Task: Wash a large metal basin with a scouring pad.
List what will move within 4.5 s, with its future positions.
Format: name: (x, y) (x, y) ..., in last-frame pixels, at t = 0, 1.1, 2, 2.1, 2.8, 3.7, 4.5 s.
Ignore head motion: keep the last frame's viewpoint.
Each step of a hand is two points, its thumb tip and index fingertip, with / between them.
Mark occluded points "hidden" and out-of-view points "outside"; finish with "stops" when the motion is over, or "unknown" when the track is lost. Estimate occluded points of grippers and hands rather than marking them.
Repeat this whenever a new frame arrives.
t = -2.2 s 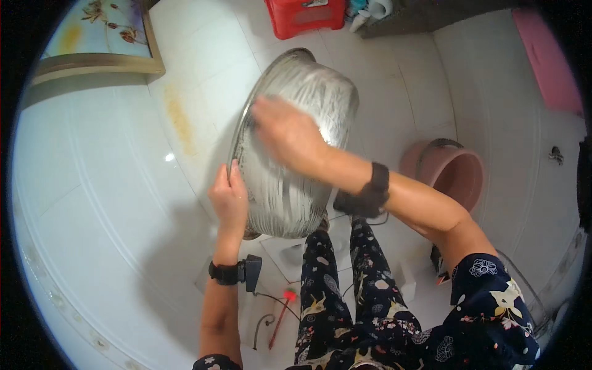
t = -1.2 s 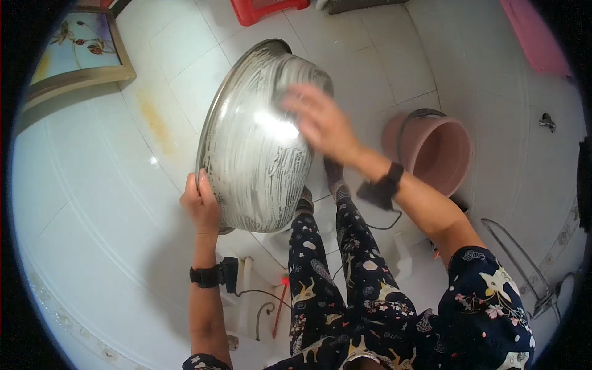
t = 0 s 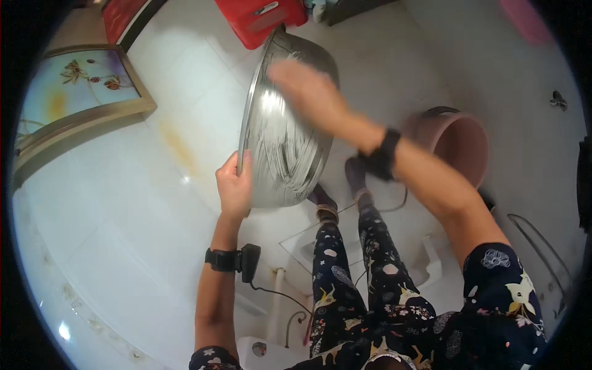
large metal basin: (287, 122) (235, 124) (223, 128) (227, 125) (251, 132) (231, 142) (246, 135)
steel wool scouring pad: hidden (198, 105) (189, 124) (190, 106) (232, 53) (187, 141) hidden
left hand: (248, 152)/(250, 165) (202, 141)/(210, 154) (175, 130)/(194, 145) (177, 133)/(195, 148) (220, 183)/(223, 185) (182, 153)/(183, 160) (196, 145)/(196, 153)
right hand: (281, 101)/(274, 84) (208, 103)/(204, 96) (199, 120)/(193, 116) (203, 113)/(196, 110) (231, 54)/(238, 52) (200, 142)/(191, 138) (268, 77)/(263, 71)

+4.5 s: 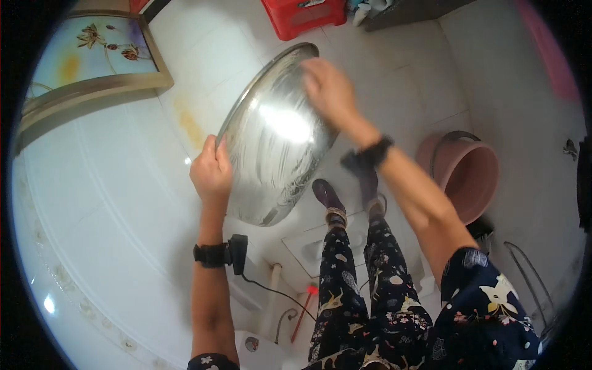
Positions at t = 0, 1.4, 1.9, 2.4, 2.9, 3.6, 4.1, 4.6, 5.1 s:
large metal basin: (278, 135) (266, 125) (276, 124) (269, 120) (286, 126) (275, 154) (264, 156) (260, 152) (271, 154)
steel wool scouring pad: hidden (256, 70) (240, 181) (268, 202) (321, 54) (246, 161) (228, 160) (246, 167) (454, 199)
left hand: (222, 139)/(219, 146) (203, 90)/(202, 100) (226, 94)/(223, 104) (214, 79)/(211, 87) (236, 102)/(231, 110) (217, 191)/(214, 202) (206, 196)/(208, 207) (197, 187)/(200, 195) (199, 184)/(200, 176)
right hand: (308, 77)/(303, 68) (260, 80)/(253, 64) (260, 196)/(246, 193) (282, 213)/(268, 212) (324, 56)/(324, 48) (262, 168)/(251, 158) (242, 169)/(232, 160) (264, 181)/(250, 173) (464, 188)/(460, 180)

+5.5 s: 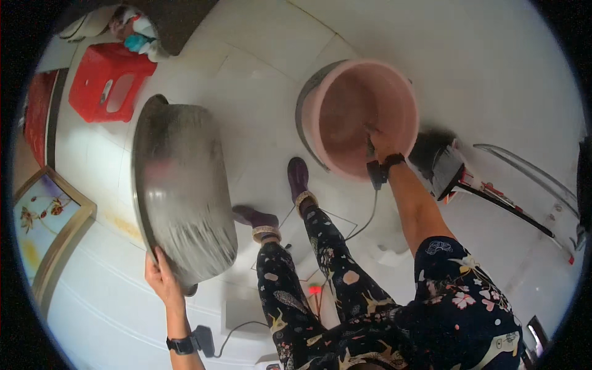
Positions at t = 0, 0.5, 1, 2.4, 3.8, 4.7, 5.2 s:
large metal basin: (183, 192) (176, 183) (169, 179) (159, 186) (194, 179) (187, 201) (185, 208)
steel wool scouring pad: (372, 143) (325, 133) (147, 181) hidden (159, 214) (138, 123) hidden
left hand: (156, 248)/(164, 253) (148, 274)/(154, 268) (126, 223)/(132, 222) (130, 214)/(140, 212) (167, 220)/(168, 221) (144, 189)/(143, 195) (145, 213)/(149, 216)
right hand: (368, 126)/(365, 125) (324, 117)/(319, 111) (166, 177)/(145, 179) (164, 223)/(137, 221) (185, 216)/(155, 220) (146, 132)/(136, 123) (158, 147)/(156, 139)

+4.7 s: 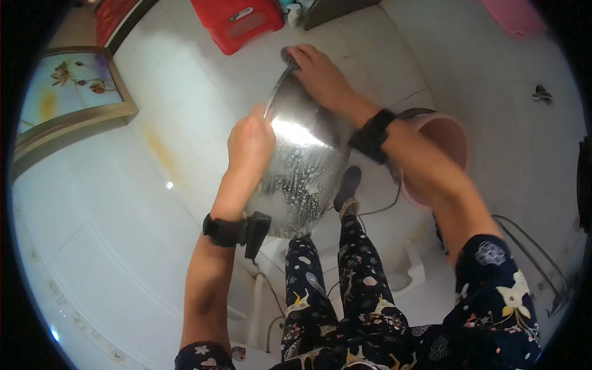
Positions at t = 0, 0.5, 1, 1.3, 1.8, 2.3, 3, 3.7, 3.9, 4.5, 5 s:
large metal basin: (301, 148) (301, 152) (284, 141) (258, 144) (255, 140) (261, 143) (245, 134) (237, 137) (251, 133) (260, 133) (270, 148)
steel wool scouring pad: (292, 61) hidden hidden hidden hidden (251, 109) (261, 102) (242, 114) (242, 100) (296, 64) (293, 78)
left hand: (271, 114)/(260, 119) (260, 134)/(253, 140) (239, 157)/(237, 165) (208, 157)/(206, 167) (203, 146)/(206, 153) (213, 157)/(211, 164) (182, 137)/(184, 148) (178, 138)/(180, 148) (194, 136)/(196, 147) (204, 143)/(204, 155) (210, 178)/(210, 184)
right hand: (295, 73)/(289, 60) (292, 92)/(289, 84) (263, 136)/(255, 118) (236, 123)/(232, 110) (226, 134)/(221, 115) (262, 130)/(254, 113) (266, 125)/(258, 106) (249, 142)/(238, 124) (254, 115)/(236, 101) (293, 74)/(290, 60) (291, 88)/(295, 74)

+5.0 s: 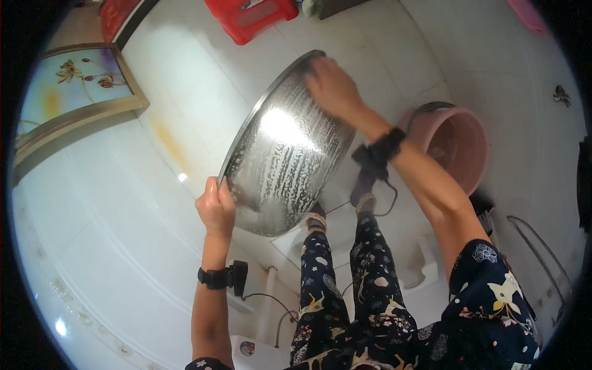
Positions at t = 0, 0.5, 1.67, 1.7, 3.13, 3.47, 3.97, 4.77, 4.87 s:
large metal basin: (287, 145) (281, 147) (262, 171) (261, 172) (259, 184) (261, 186) (261, 185) (263, 184) (254, 189)
steel wool scouring pad: (312, 70) (291, 77) (231, 151) (229, 153) (225, 177) (231, 184) (239, 195) (296, 111) (270, 140)
left hand: (222, 178)/(222, 185) (215, 183)/(216, 190) (204, 174)/(201, 184) (205, 176)/(202, 185) (208, 204)/(210, 216) (208, 211)/(209, 221) (206, 199)/(207, 210) (194, 189)/(198, 204) (186, 196)/(191, 210)
right hand: (309, 81)/(313, 67) (290, 86)/(292, 74) (254, 136)/(253, 126) (250, 144)/(247, 134) (241, 175)/(235, 164) (253, 170)/(243, 153) (248, 216)/(236, 205) (289, 124)/(288, 110) (267, 159)/(266, 142)

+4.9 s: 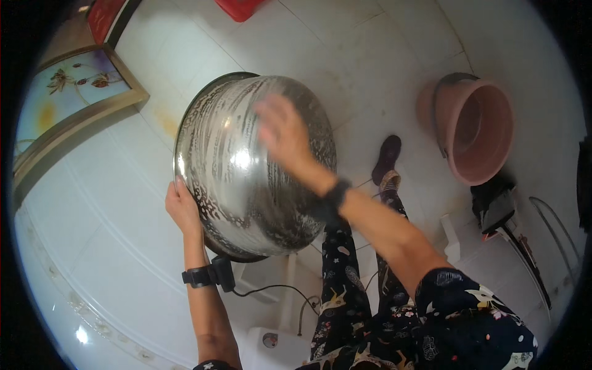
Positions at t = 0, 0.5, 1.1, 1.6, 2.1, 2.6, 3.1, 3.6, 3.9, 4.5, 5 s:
large metal basin: (254, 166) (252, 162) (312, 132) (342, 83) (289, 86) (288, 84) (274, 83) (261, 91) (255, 93) (258, 96) (271, 91)
steel wool scouring pad: (264, 106) (242, 100) (368, 67) (319, 46) outside outside (259, 6) (218, 77) (215, 80) (223, 34) (238, 19)
left hand: (179, 179)/(186, 193) (185, 174)/(191, 189) (317, 179)/(312, 178) (300, 162)/(294, 152) (225, 112)/(222, 111) (222, 112)/(223, 119) (205, 111)/(214, 119) (199, 115)/(207, 122) (199, 118)/(207, 127) (201, 116)/(210, 123) (207, 110)/(217, 112)
right hand: (261, 129)/(258, 109) (244, 112)/(245, 100) (352, 70)/(353, 56) (314, 66)/(315, 30) (290, 4)/(293, 4) outside (260, 12)/(266, 11) (233, 78)/(222, 77) (220, 80)/(214, 73) (224, 33)/(221, 29) (242, 16)/(232, 9)

